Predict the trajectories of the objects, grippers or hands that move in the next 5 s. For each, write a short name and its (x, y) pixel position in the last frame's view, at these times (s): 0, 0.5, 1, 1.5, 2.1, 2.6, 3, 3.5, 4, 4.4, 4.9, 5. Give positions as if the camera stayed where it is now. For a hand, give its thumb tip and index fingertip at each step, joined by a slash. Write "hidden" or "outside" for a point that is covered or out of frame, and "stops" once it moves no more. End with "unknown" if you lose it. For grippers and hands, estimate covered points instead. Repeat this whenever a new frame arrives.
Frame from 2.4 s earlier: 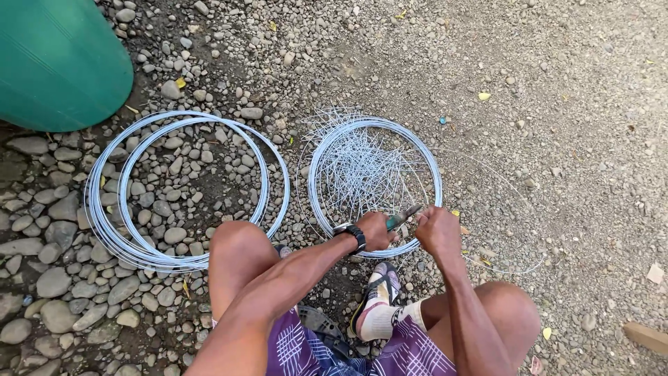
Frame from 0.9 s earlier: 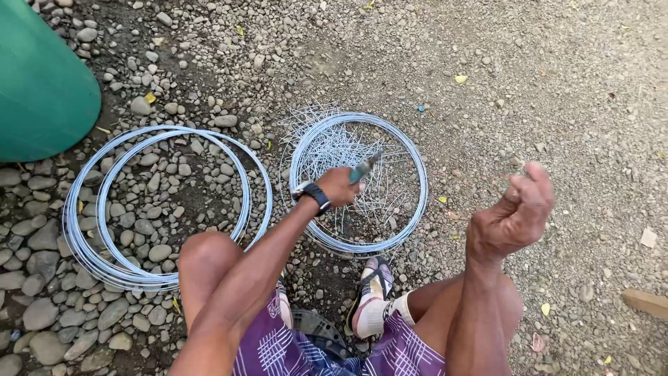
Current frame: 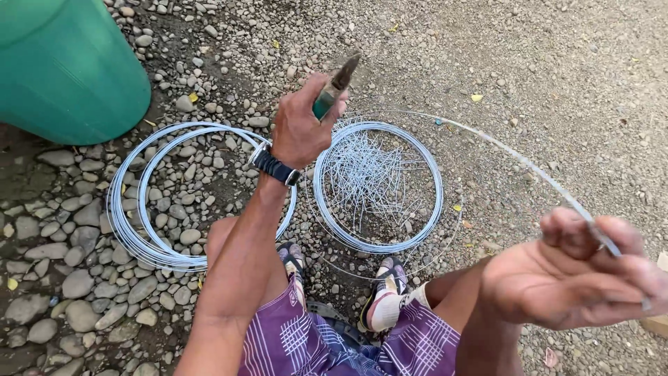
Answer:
green-handled cutting pliers: (332, 92) (335, 95) (258, 76) (305, 89) (348, 104) (364, 112) (377, 119) (388, 123) (401, 141) (440, 199) (407, 188) (360, 140)
tight coil of pale blue wire: (378, 187) (378, 187) (378, 187) (383, 186) (383, 185) (380, 183) (380, 176) (379, 172) (377, 168) (380, 167) (368, 170) (368, 170)
left hand: (345, 96)/(338, 95) (327, 114)/(322, 109) (274, 104)/(264, 99) (314, 111)/(304, 114) (344, 124)/(336, 120) (352, 133)/(348, 127) (363, 140)/(359, 131) (366, 143)/(366, 136) (378, 157)/(372, 151) (392, 197)/(395, 187) (375, 198)/(380, 188) (338, 157)/(340, 152)
right hand: (615, 282)/(620, 257) (608, 173)/(602, 142) (352, 225)/(364, 207) (329, 243)/(349, 216) (323, 229)/(341, 210) (320, 263)/(335, 249) (329, 254)/(342, 244) (323, 207)/(333, 203) (325, 170)/(328, 172) (326, 188)/(328, 187) (318, 240)/(322, 232) (321, 260)/(326, 260)

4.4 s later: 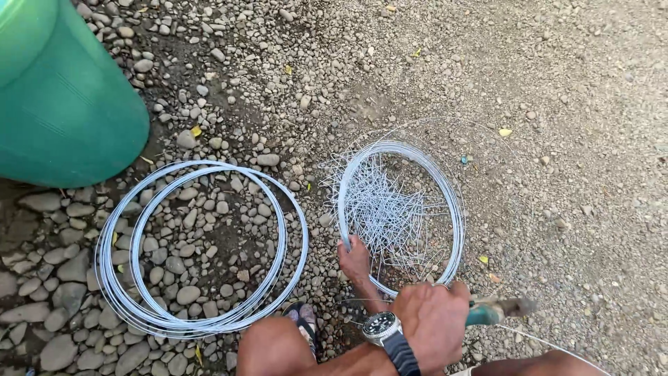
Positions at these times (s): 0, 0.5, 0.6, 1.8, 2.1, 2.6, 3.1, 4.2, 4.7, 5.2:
green-handled cutting pliers: (491, 311) (449, 291) (395, 233) (364, 210) (366, 210) (376, 217) (394, 229) (382, 204) (383, 200) (383, 197)
left hand: (428, 298)/(433, 285) (409, 300)/(415, 286) (369, 254)/(370, 246) (379, 206)/(383, 209) (381, 204)/(385, 206) (392, 218)/(395, 222) (415, 236)/(410, 234) (406, 206)/(400, 201) (402, 195)/(399, 195) (410, 204)/(405, 196)
right hand: (340, 242)/(342, 239) (329, 298)/(333, 287) (332, 319)/(337, 319) (403, 257)/(404, 219) (463, 280)/(444, 263) (494, 297)/(485, 289) (439, 284)/(426, 264) (438, 257)/(426, 242) (470, 264)/(458, 246) (447, 271)/(437, 252)

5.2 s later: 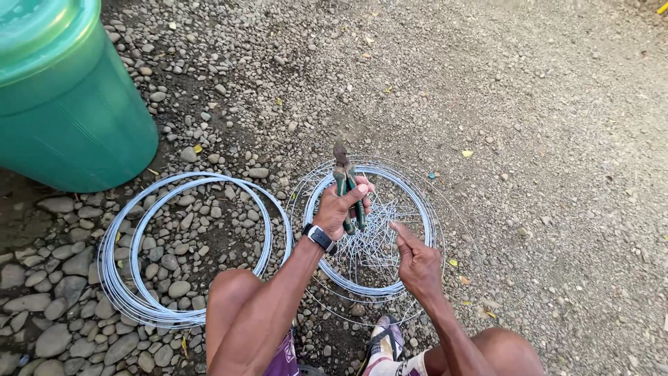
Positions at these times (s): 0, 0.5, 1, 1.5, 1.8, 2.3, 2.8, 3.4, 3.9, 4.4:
green-handled cutting pliers: (347, 182) (339, 185) (325, 182) (323, 178) (320, 176) (309, 175) (320, 191) (342, 207) (342, 227) (361, 267)
left hand: (367, 185)/(365, 182) (358, 184)/(356, 184) (343, 177)/(339, 178) (343, 177)/(339, 178) (339, 176)/(336, 176) (328, 172)/(325, 174) (337, 189)/(340, 193) (356, 205)/(360, 209) (355, 231)/(353, 243) (367, 286)/(356, 293)
right hand: (401, 240)/(392, 225) (399, 238)/(389, 224) (405, 241)/(405, 222) (398, 243)/(397, 238) (395, 246)/(392, 244) (396, 250)/(396, 249) (392, 250)/(389, 236) (385, 257)/(381, 241) (415, 276)/(421, 275) (415, 273)/(425, 269)

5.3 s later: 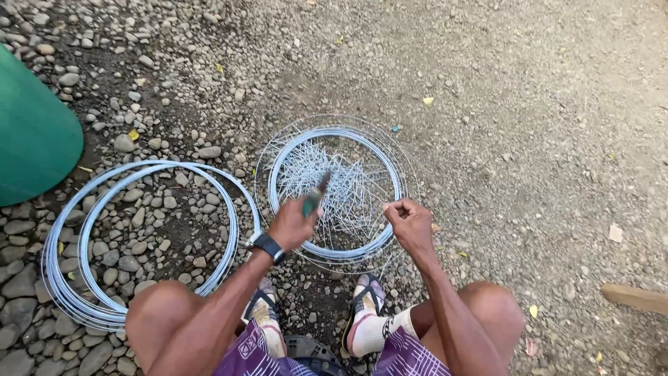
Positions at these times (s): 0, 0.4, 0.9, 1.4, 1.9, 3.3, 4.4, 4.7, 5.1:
green-handled cutting pliers: (315, 195) (347, 219) (350, 220) (345, 233) (340, 237) (313, 203) (330, 215) (305, 183) (335, 209)
left hand: (320, 214)/(316, 211) (342, 238)/(336, 236) (346, 237)/(339, 235) (348, 251)/(340, 253) (333, 253)/(328, 247) (328, 201)/(329, 208) (332, 234)/(327, 240) (315, 198)/(315, 202) (333, 230)/(329, 225)
right hand: (386, 207)/(386, 209) (375, 208)/(375, 211) (374, 212)/(372, 213) (377, 233)/(367, 224) (379, 242)/(376, 250) (348, 233)/(344, 250) (380, 226)/(389, 216) (384, 213)/(384, 211) (376, 195)/(374, 193)

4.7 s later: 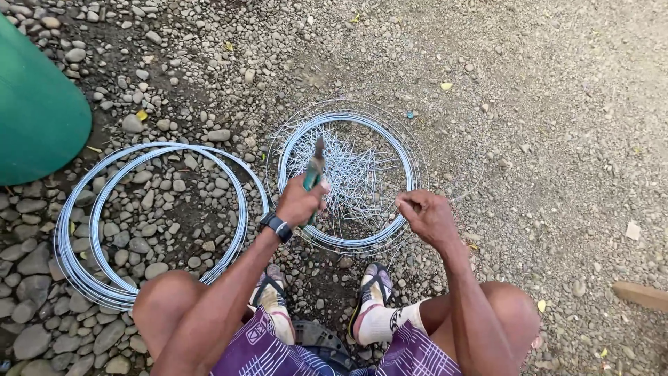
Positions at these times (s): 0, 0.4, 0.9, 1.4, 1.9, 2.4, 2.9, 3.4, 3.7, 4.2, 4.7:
green-handled cutting pliers: (314, 170) (344, 198) (357, 197) (356, 201) (357, 206) (348, 214) (342, 224) (347, 216) (341, 207) (291, 180) (288, 177)
left hand: (324, 186)/(324, 190) (342, 218)/(338, 214) (353, 219)/(349, 214) (352, 220)/(346, 214) (354, 225)/(347, 220) (350, 236)/(340, 235) (334, 238)/(329, 232) (364, 227)/(361, 227) (358, 209)/(359, 210) (307, 175)/(313, 182) (298, 167)/(302, 173)
right hand: (396, 203)/(396, 201) (388, 185)/(386, 183) (386, 187)/(384, 186) (384, 193)/(381, 194) (381, 198)/(377, 198) (393, 226)/(386, 228) (392, 229)/(388, 231) (372, 205)/(365, 203) (354, 183)/(349, 179) (353, 219)/(348, 216) (360, 208)/(361, 217)

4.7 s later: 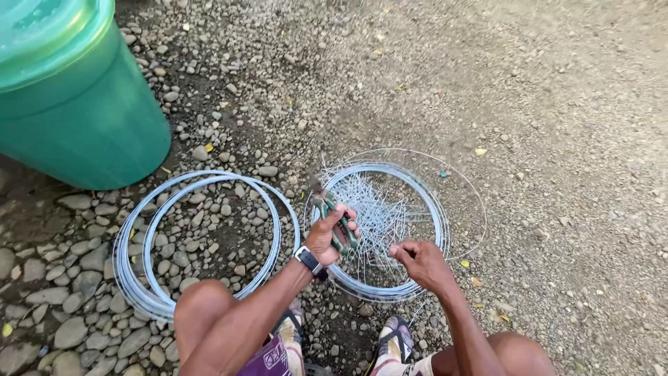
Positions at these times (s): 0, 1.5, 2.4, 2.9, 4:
green-handled cutting pliers: (331, 212) (339, 200) (385, 235) (381, 241) (389, 254)
left hand: (341, 205)/(343, 210) (346, 218)/(341, 221) (381, 257)/(375, 253) (381, 258)/(372, 256) (384, 278)/(377, 274)
right hand: (392, 250)/(391, 258) (417, 231)/(418, 231) (409, 230)/(409, 229) (409, 241)/(406, 242) (429, 282)/(426, 284)

